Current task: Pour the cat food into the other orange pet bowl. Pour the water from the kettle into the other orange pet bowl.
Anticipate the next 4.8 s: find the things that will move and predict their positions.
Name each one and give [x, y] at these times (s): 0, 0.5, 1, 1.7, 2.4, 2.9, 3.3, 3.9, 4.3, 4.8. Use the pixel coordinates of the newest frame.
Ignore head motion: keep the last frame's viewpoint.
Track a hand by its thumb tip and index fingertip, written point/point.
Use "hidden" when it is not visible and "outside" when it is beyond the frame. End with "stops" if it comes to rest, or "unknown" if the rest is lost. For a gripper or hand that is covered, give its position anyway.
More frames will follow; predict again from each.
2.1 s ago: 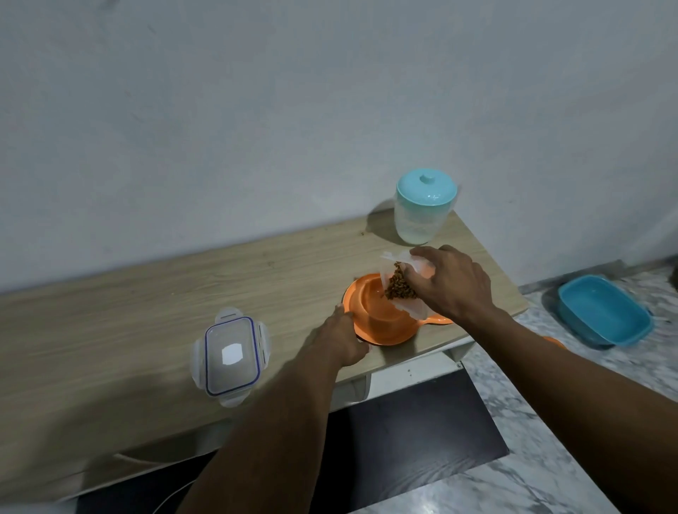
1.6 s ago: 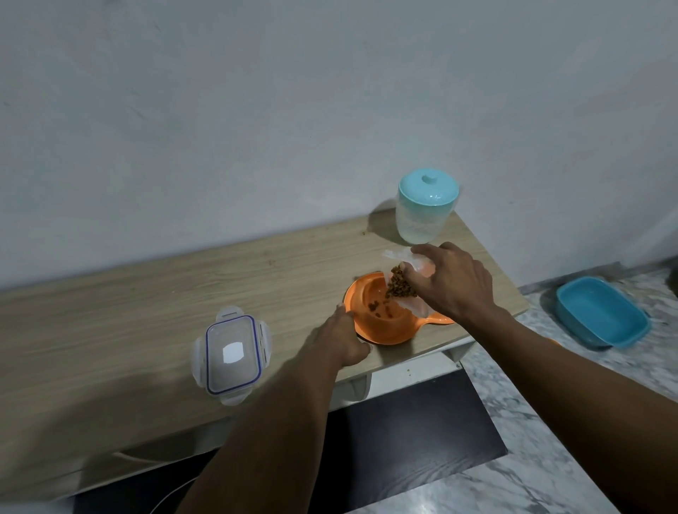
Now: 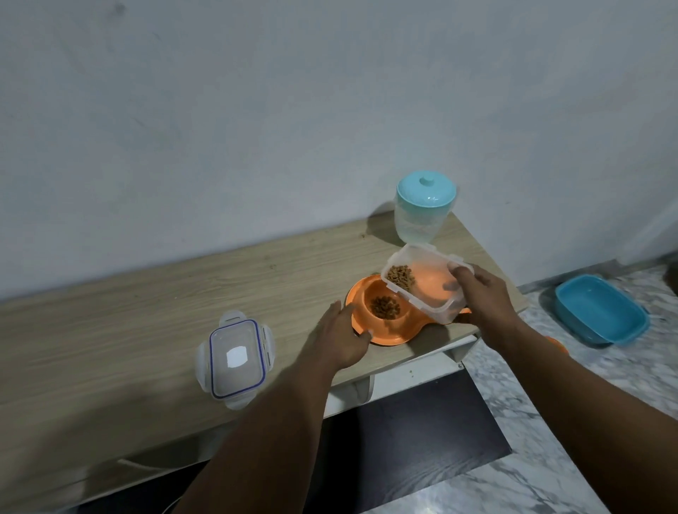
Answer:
clear plastic food container: [426, 282] [324, 289] [304, 309] [297, 310] stops
water pitcher with turquoise lid: [424, 208] [424, 208] [424, 208] [424, 208] [425, 202] [423, 202] [445, 212] [469, 226] [471, 224] [479, 206]
left hand: [374, 328]/[356, 303] [302, 292]/[306, 300] [280, 317]/[282, 315] [394, 288]/[369, 270] [436, 314]/[406, 269] stops
right hand: [454, 265]/[447, 264] [344, 281]/[341, 280] [325, 309]/[325, 308] [448, 235]/[442, 248] [451, 172]/[437, 188] [441, 166]/[435, 182] [461, 178]/[459, 186] [481, 194]/[477, 198] [481, 195]/[480, 196] [490, 173]/[487, 173]

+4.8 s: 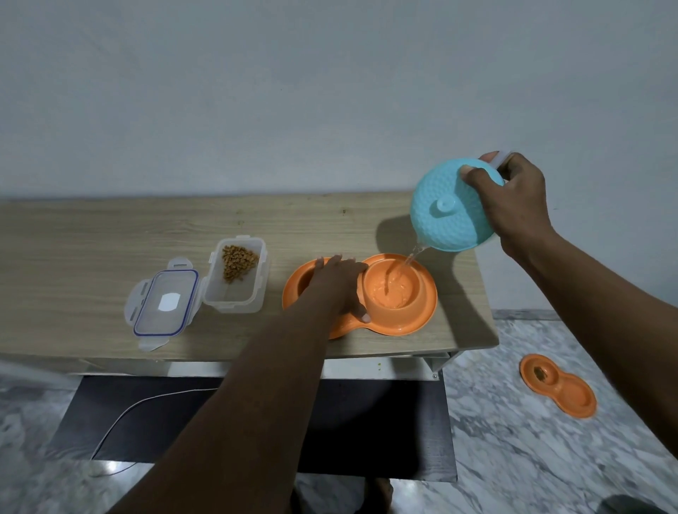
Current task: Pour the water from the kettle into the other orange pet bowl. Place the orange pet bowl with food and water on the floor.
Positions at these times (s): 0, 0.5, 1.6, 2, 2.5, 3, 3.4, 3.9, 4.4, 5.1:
orange double pet bowl: [363, 296] [363, 296] [363, 296] [363, 296] [363, 296] [361, 296] [374, 301] [469, 360] outside outside
water pitcher with turquoise lid: [454, 207] [450, 203] [437, 209] [424, 199] stops
left hand: [370, 320]/[367, 264] [368, 321]/[367, 264] [368, 320]/[366, 262] [370, 318]/[366, 260] [316, 277]/[294, 267] [290, 291]/[292, 302] [294, 305]/[298, 298] [350, 321]/[363, 315] [551, 399]/[566, 397] [618, 388]/[617, 382]
right hand: [468, 166]/[476, 165] [463, 163]/[472, 161] [463, 175]/[465, 184] [463, 156]/[454, 177] [437, 273]/[441, 275] [437, 284]/[436, 278] [455, 291]/[458, 289] [608, 391]/[604, 391] outside outside

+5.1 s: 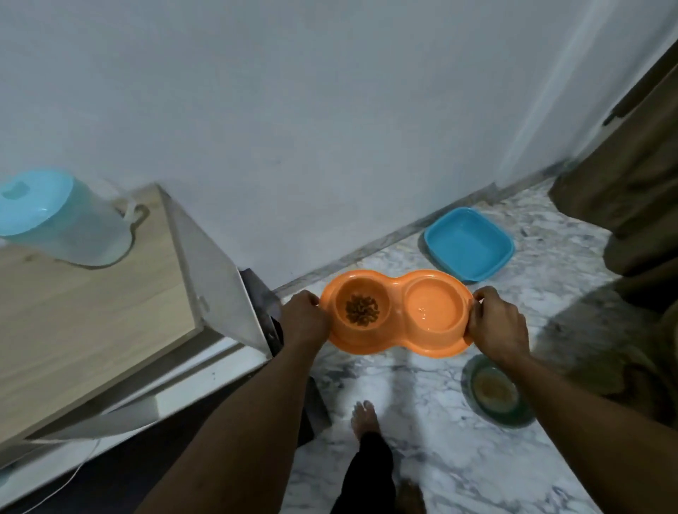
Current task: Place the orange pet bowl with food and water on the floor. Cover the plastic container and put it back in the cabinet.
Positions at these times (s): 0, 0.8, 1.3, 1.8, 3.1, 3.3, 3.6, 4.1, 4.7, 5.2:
orange double pet bowl: [397, 313] [383, 330] [381, 334] stops
left hand: [317, 310]/[322, 303] [348, 326]/[347, 323] [352, 333]/[352, 332] [368, 324]/[360, 319] outside outside outside outside outside outside
right hand: [476, 302]/[477, 300] [419, 327]/[421, 326] [413, 331]/[414, 330] [407, 331]/[406, 323] outside outside outside outside outside outside

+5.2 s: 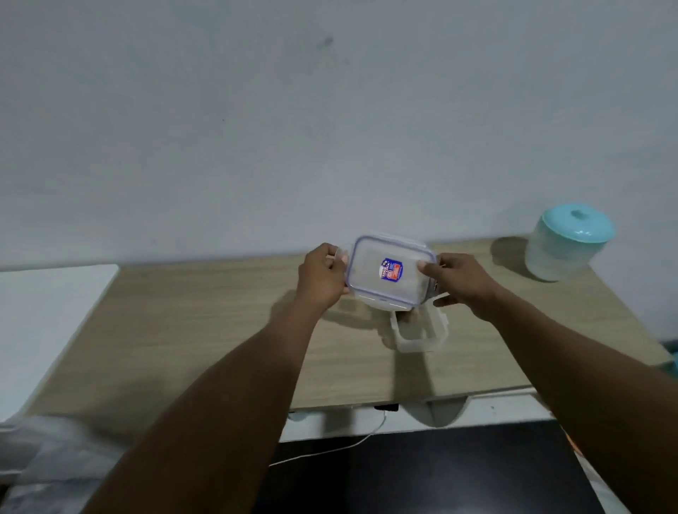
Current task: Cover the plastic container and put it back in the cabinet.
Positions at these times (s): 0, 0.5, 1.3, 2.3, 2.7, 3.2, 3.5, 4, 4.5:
clear plastic food container: [420, 326] [420, 326] [418, 327] [417, 324] [416, 323] [397, 320] [393, 313] [394, 314] [397, 319]
clear lid with blue seal: [390, 271] [420, 311] [418, 314] [417, 311] [416, 311] [396, 310] [392, 305] [394, 306] [396, 309]
left hand: [344, 256]/[344, 264] [400, 299]/[390, 282] [408, 308]/[390, 293] [409, 306]/[391, 322] [410, 309]/[392, 315] [406, 314]/[367, 304] [397, 309]/[361, 303] [395, 310]/[364, 302] [369, 323]/[369, 336]
right hand: [419, 265]/[423, 274] [440, 328]/[442, 340] [443, 320]/[463, 318] [436, 314]/[440, 321] [437, 313]/[440, 320] [428, 294]/[436, 287] [433, 303]/[432, 317] [425, 305]/[424, 314] [427, 314]/[430, 317]

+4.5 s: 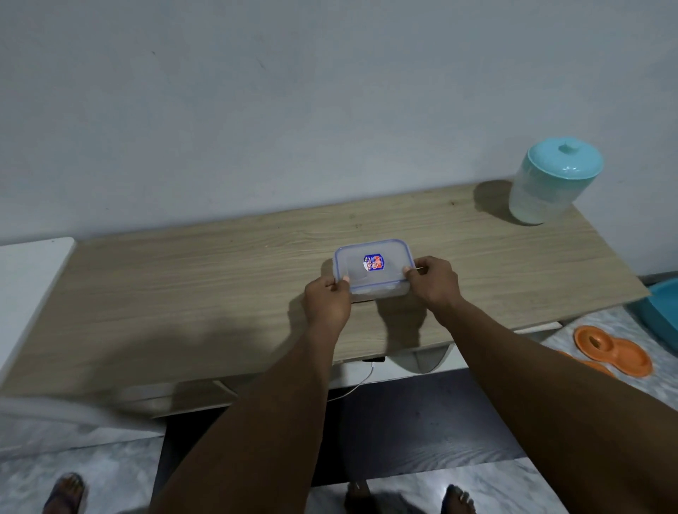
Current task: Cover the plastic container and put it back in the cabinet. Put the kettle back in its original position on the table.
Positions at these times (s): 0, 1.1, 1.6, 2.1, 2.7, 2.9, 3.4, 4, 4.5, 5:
clear plastic food container: [374, 273] [619, 432] [521, 342] [504, 328] [500, 320] [498, 316] [550, 343] [550, 343] hidden hidden
clear lid with blue seal: [373, 264] [614, 416] [519, 334] [502, 320] [499, 313] [497, 309] [551, 336] [551, 336] hidden hidden
water pitcher with turquoise lid: [553, 180] [553, 180] [553, 180] [553, 180] [553, 180] [553, 180] [553, 180] [553, 180] [546, 182] [530, 188]
left hand: [345, 280]/[345, 293] [595, 446]/[585, 450] [503, 353]/[503, 373] [491, 345]/[473, 337] [490, 379]/[489, 339] [490, 376]/[490, 336] [556, 414]/[546, 360] outside/[667, 230] [613, 201]/[555, 154] [589, 180]/[544, 156]
right hand: [405, 267]/[408, 269] [664, 427]/[649, 419] [549, 336]/[544, 334] [536, 328]/[539, 318] [514, 363]/[516, 332] [513, 359]/[514, 328] [580, 396]/[572, 354] outside [643, 144]/[621, 161] [582, 145]/[569, 158]

